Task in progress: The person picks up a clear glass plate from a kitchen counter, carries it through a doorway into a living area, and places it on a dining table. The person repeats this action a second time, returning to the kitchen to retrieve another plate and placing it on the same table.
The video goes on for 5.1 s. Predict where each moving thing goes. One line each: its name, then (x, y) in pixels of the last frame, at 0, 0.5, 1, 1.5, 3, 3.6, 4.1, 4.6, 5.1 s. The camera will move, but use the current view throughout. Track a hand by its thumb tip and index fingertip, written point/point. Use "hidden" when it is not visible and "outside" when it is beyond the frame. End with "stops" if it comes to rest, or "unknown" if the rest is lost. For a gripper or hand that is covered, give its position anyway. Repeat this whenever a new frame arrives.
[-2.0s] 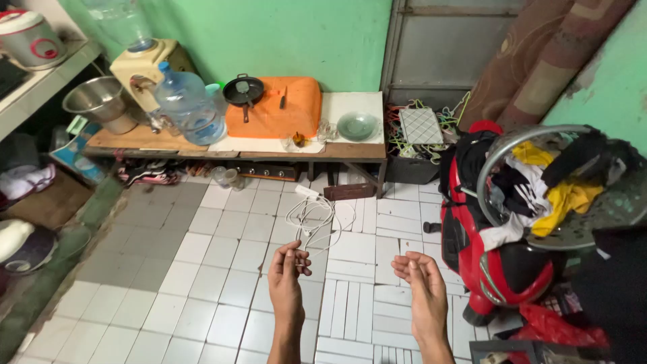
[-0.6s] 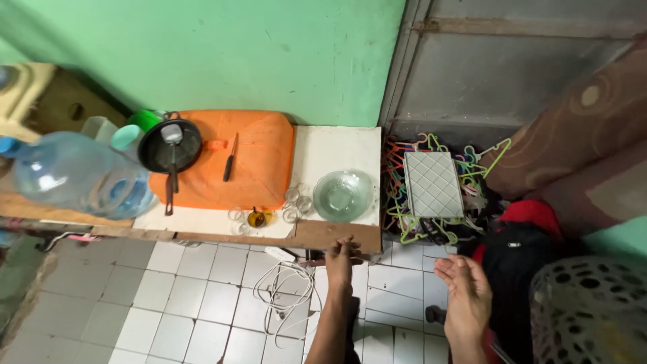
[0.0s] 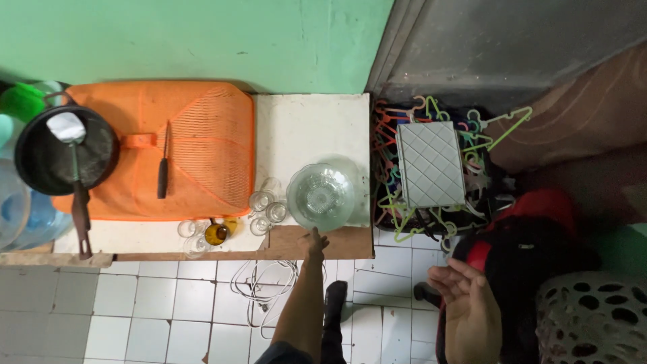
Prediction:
clear glass plate: (320, 197) (318, 200) (319, 201) (345, 200) outside outside outside hidden hidden
left hand: (315, 221)/(315, 225) (312, 225)/(312, 226) (317, 223)/(307, 222) (330, 229)/(318, 227) outside outside outside unknown
right hand: (484, 275)/(452, 263) (476, 277)/(447, 264) (484, 281)/(449, 268) (533, 347)/(491, 316) outside outside outside unknown

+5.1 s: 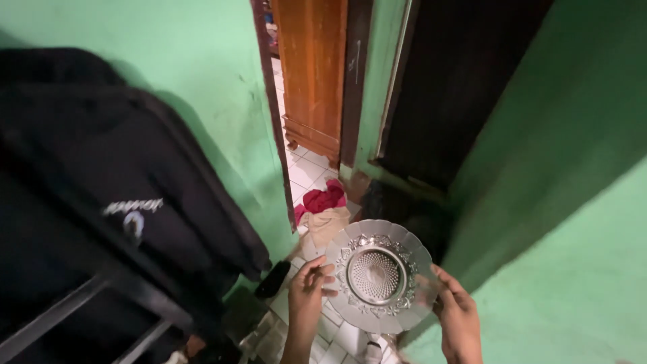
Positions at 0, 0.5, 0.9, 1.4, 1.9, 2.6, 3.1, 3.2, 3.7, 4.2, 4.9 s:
clear glass plate: (376, 276) (369, 147) (350, 110) (321, 82) (287, 57) (238, 48) (210, 37) (206, 35) (183, 23) (155, 17) (114, 13)
left hand: (323, 271)/(324, 258) (328, 152)/(327, 146) (318, 113)/(317, 111) (296, 82)/(295, 81) (268, 63)/(265, 63) (222, 50)/(221, 51) (194, 42)/(194, 42) (191, 40)/(190, 40) (167, 26)/(167, 27) (139, 20)/(140, 21) (100, 17)/(100, 17)
right hand: (441, 285)/(432, 269) (413, 147)/(407, 142) (384, 107)/(380, 103) (350, 82)/(348, 79) (308, 51)/(304, 51) (257, 44)/(254, 45) (227, 32)/(224, 33) (222, 30)/(220, 31) (197, 17)/(195, 20) (168, 10)/(166, 14) (125, 6)/(123, 8)

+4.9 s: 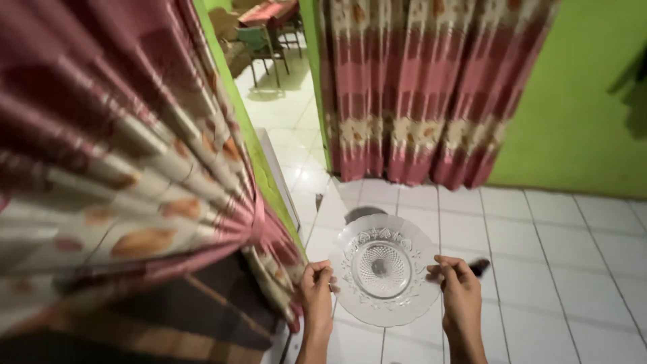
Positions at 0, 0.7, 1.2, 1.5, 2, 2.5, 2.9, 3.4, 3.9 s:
clear glass plate: (383, 270) (340, 147) (311, 109) (297, 95) (283, 76) (264, 52) (267, 44) (282, 23) (291, 15)
left hand: (328, 268)/(330, 264) (305, 155)/(306, 153) (282, 113)/(284, 113) (272, 101)/(274, 101) (261, 79)/(262, 81) (245, 53)/(246, 54) (249, 42)/(251, 43) (267, 24)/(268, 25) (277, 16)/(279, 16)
right hand: (445, 263)/(436, 259) (375, 137)/(371, 138) (340, 99)/(337, 101) (321, 82)/(318, 84) (304, 68)/(301, 70) (284, 48)/(282, 50) (286, 42)/(285, 43) (297, 20)/(297, 21) (304, 12)/(304, 12)

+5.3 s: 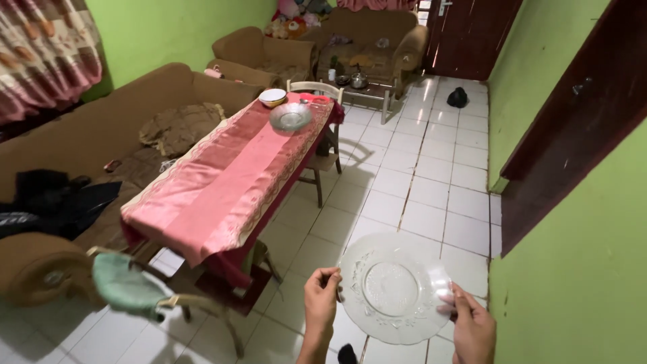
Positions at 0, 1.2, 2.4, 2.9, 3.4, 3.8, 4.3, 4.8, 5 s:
clear glass plate: (393, 288) (331, 115) (293, 120) (290, 120) (290, 120) (290, 120) hidden hidden hidden
left hand: (337, 273)/(340, 272) (303, 124)/(303, 125) (273, 131)/(273, 132) (276, 127)/(269, 127) (285, 131)/(275, 134) (315, 192)/(305, 196) (400, 343)/(385, 358) outside outside
right hand: (459, 293)/(451, 285) (358, 114)/(355, 114) (313, 117)/(311, 119) (311, 116)/(311, 119) (297, 101)/(291, 106) (289, 144)/(283, 153) (296, 245)/(294, 264) outside outside

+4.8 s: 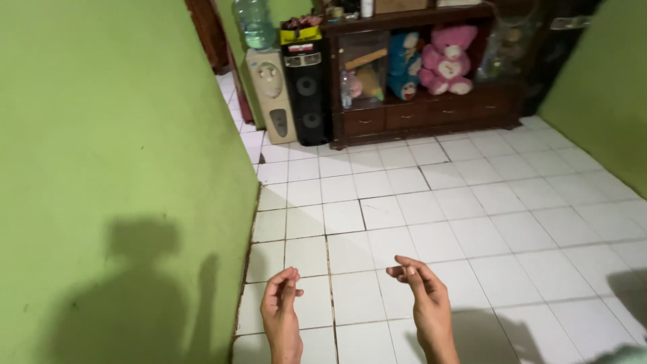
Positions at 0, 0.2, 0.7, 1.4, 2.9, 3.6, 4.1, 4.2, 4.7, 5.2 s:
left hand: (289, 280)/(294, 271) (288, 239)/(290, 238) (276, 167)/(276, 166) (262, 101)/(265, 100) (226, 55)/(227, 55) (222, 36)/(223, 37) (216, 30)/(219, 31) (213, 29)/(216, 29) (197, 32)/(200, 33) (182, 25)/(183, 25)
right hand: (409, 267)/(396, 260) (393, 218)/(392, 215) (338, 146)/(335, 146) (312, 79)/(310, 87) (260, 40)/(257, 44) (247, 26)/(245, 30) (235, 21)/(235, 24) (232, 21)/(232, 24) (216, 22)/(216, 24) (205, 13)/(202, 16)

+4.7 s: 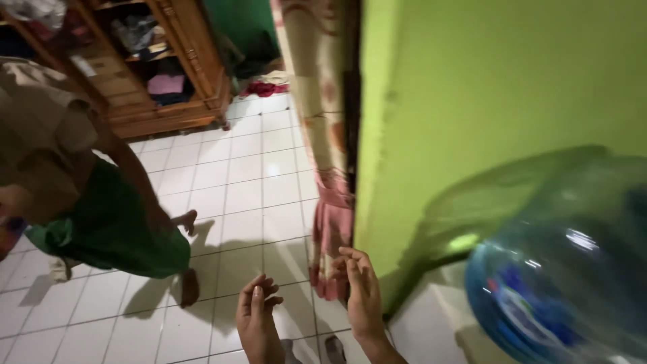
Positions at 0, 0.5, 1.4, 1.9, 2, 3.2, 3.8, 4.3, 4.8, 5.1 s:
left hand: (256, 288)/(263, 276) (174, 210)/(179, 203) (131, 109)/(139, 109) (160, 56)/(167, 57) (163, 47)/(169, 48) outside outside outside outside outside
right hand: (352, 261)/(340, 252) (261, 161)/(248, 166) (210, 84)/(205, 89) (224, 39)/(220, 44) (225, 31)/(222, 36) outside outside outside outside outside

